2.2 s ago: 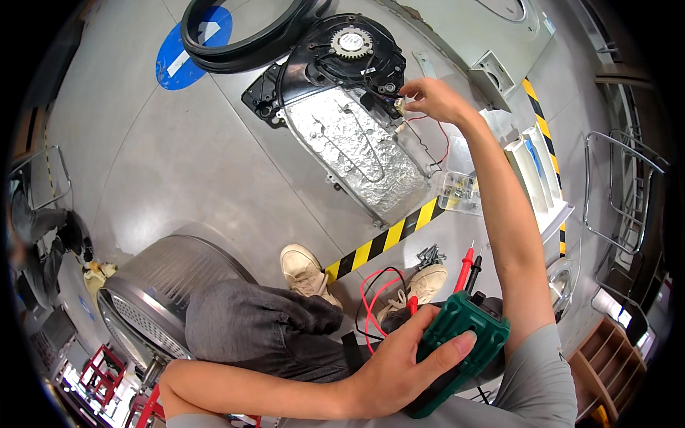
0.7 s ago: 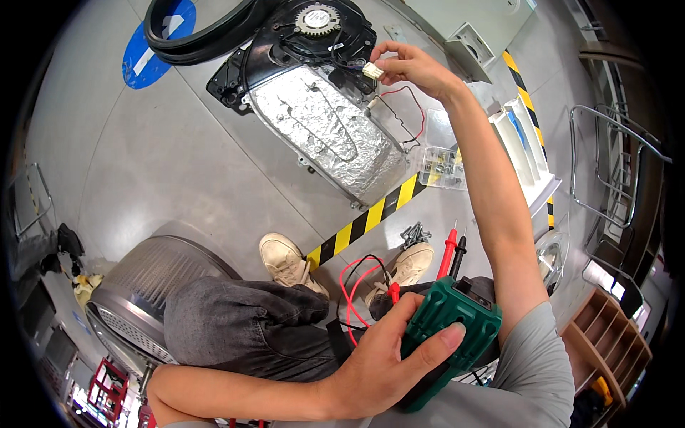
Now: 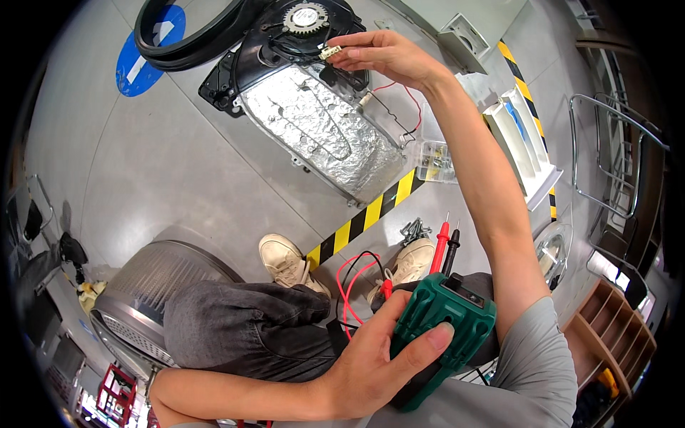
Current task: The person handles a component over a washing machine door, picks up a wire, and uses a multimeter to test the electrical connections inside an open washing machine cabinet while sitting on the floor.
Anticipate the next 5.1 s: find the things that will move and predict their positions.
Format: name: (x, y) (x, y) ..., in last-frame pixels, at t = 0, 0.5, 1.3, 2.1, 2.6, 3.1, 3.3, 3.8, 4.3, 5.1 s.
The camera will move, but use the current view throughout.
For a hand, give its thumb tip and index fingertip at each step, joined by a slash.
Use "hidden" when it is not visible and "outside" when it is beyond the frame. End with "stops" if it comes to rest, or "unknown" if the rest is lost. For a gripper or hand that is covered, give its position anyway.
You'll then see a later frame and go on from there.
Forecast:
green multimeter with red and black test leads: (440, 338) (441, 338) (439, 336) (444, 342) (444, 344) (447, 337) (447, 336) (451, 340) (450, 340) (471, 363)
wire with white plastic connector: (330, 51) (368, 46) (396, 43) (369, 72) (373, 71) (372, 69) (369, 72) stops
left hand: (446, 325)/(446, 302) (446, 325)/(447, 305) (448, 320)/(446, 307) (457, 332)/(455, 318) (467, 331)/(459, 313) (447, 322)/(446, 288) (457, 318)/(453, 307) (454, 330)/(452, 295) (455, 336)/(452, 310) (487, 378)/(462, 347)
right hand: (348, 52)/(329, 44) (367, 41)/(360, 38) (396, 38)/(389, 37) (363, 70)/(364, 66) (373, 65)/(371, 68) (369, 67)/(366, 66) (370, 66)/(366, 64) (423, 27)/(422, 56) (454, 52)/(451, 57) (465, 99)/(460, 102)

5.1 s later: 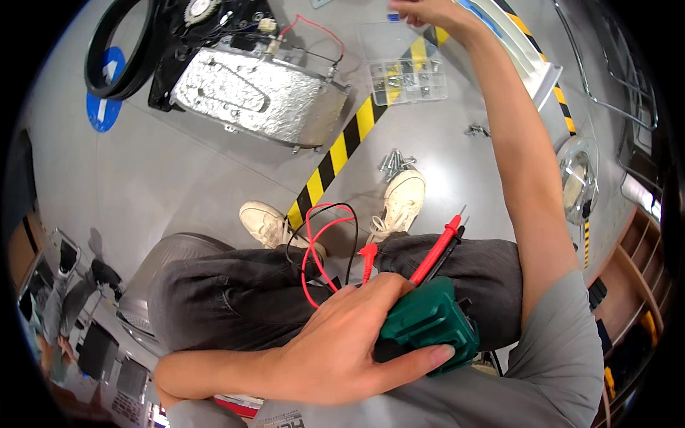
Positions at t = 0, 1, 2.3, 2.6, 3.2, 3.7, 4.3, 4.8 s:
green multimeter with red and black test leads: (420, 332) (330, 318) (335, 327) (333, 321) (336, 319) (337, 316) (333, 311) (335, 307)
left hand: (442, 359)/(410, 306) (356, 355)/(333, 328) (362, 352)/(336, 326) (365, 348)/(338, 322) (366, 346)/(340, 308) (369, 342)/(342, 304) (367, 339)/(339, 303) (368, 337)/(341, 302)
right hand: (392, 4)/(393, 11) (285, 91)/(298, 65) (275, 82)/(294, 69) (280, 78)/(294, 70) (281, 84)/(298, 63) stops

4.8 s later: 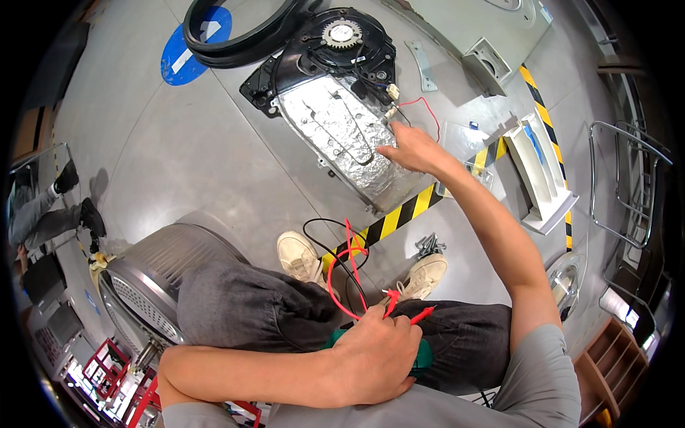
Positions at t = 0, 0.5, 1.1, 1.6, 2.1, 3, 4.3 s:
green multimeter with red and black test leads: (387, 348) (383, 350) (379, 352) (381, 351) (383, 347) (383, 320) hidden
left hand: (410, 375)/(395, 344) (409, 373)/(393, 343) (395, 375)/(387, 345) (395, 374)/(389, 342) (394, 373)/(391, 340) (403, 342)/(371, 311) unknown
right hand: (380, 150)/(396, 131) (382, 149)/(399, 133) (425, 88)/(435, 87) (443, 86)/(452, 85) (461, 125)/(468, 120) (506, 342)/(510, 333) unknown

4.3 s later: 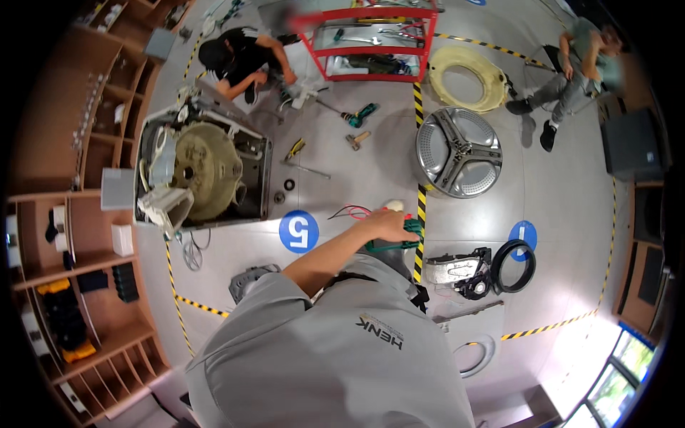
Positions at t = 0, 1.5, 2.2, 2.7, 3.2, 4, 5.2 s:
green multimeter with red and black test leads: (394, 235) (266, 215) (257, 179) (244, 170) (238, 171) stops
left hand: (416, 240)/(398, 224) (269, 196)/(265, 209) (261, 160)/(258, 177) (248, 154)/(247, 169) (241, 156)/(241, 168) stops
right hand: (434, 329)/(433, 328) (415, 218)/(416, 222) (410, 186)/(411, 191) (377, 199)/(380, 204) (365, 200)/(368, 205) (361, 203)/(364, 208) (360, 203)/(361, 208)

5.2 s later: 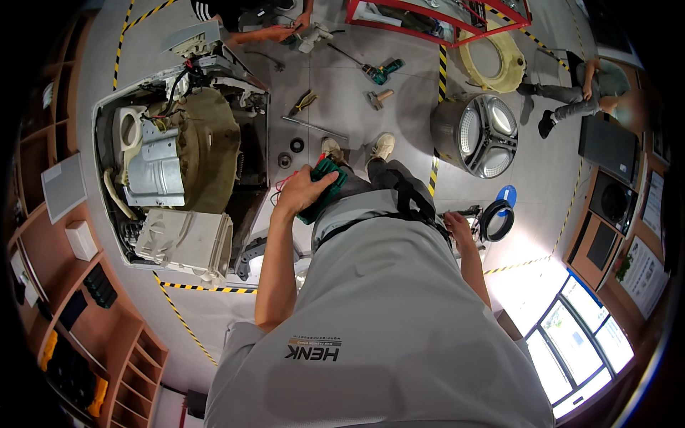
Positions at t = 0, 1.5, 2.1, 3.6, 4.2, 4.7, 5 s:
green multimeter with red and black test leads: (321, 189) (325, 188) (326, 189) (362, 194) (342, 189) (325, 185) (319, 186)
left hand: (338, 175)/(311, 178) (341, 175)/(315, 176) (342, 175)/(315, 177) (383, 177)/(350, 182) (360, 170)/(330, 171) (344, 169)/(316, 173) (338, 171)/(312, 174)
right hand: (447, 214)/(443, 216) (449, 215)/(446, 217) (448, 216)/(444, 218) (456, 200)/(450, 203) (456, 198)/(451, 200) (446, 205)/(442, 207) (443, 209)/(438, 211)

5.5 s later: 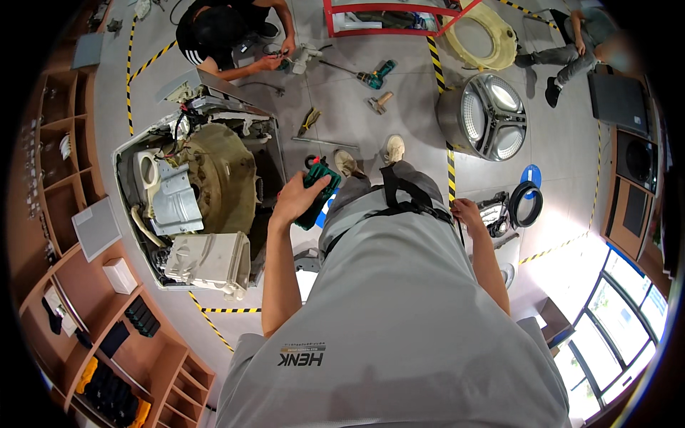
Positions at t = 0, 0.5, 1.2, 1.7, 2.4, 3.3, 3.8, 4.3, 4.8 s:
green multimeter with red and black test leads: (315, 195) (320, 197) (328, 201) (373, 202) (396, 291) (389, 339) (340, 348) (295, 349) (262, 332)
left hand: (328, 178)/(309, 183) (333, 179)/(314, 187) (342, 183)/(318, 188) (381, 177)/(359, 190) (380, 283)/(382, 280) (372, 342)/(380, 331) (323, 347)/(331, 339) (278, 348)/(288, 340) (246, 328)/(259, 323)
right hand: (455, 200)/(452, 203) (455, 202)/(452, 205) (455, 188)/(454, 192) (480, 155)/(477, 159) (472, 149)/(471, 151) (427, 190)/(430, 190) (388, 211)/(391, 210) (350, 205)/(355, 204) (349, 222)/(354, 221)

